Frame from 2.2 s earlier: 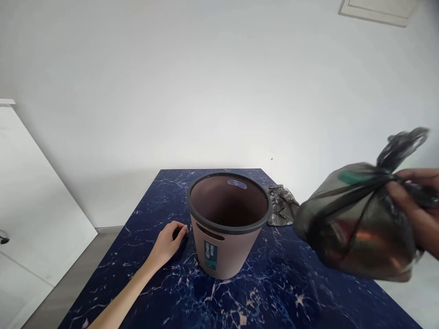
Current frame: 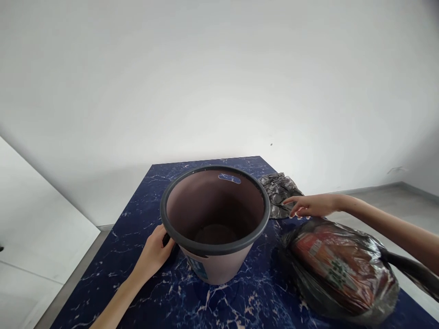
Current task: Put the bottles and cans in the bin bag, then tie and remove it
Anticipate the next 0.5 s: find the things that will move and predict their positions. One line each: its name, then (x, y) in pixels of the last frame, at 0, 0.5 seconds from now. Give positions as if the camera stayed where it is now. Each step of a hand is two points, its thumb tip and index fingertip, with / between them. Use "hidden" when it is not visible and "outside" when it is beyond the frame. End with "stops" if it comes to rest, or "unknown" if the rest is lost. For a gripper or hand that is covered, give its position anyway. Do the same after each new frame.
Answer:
right hand: (295, 217)/(292, 220) (277, 219)/(277, 217)

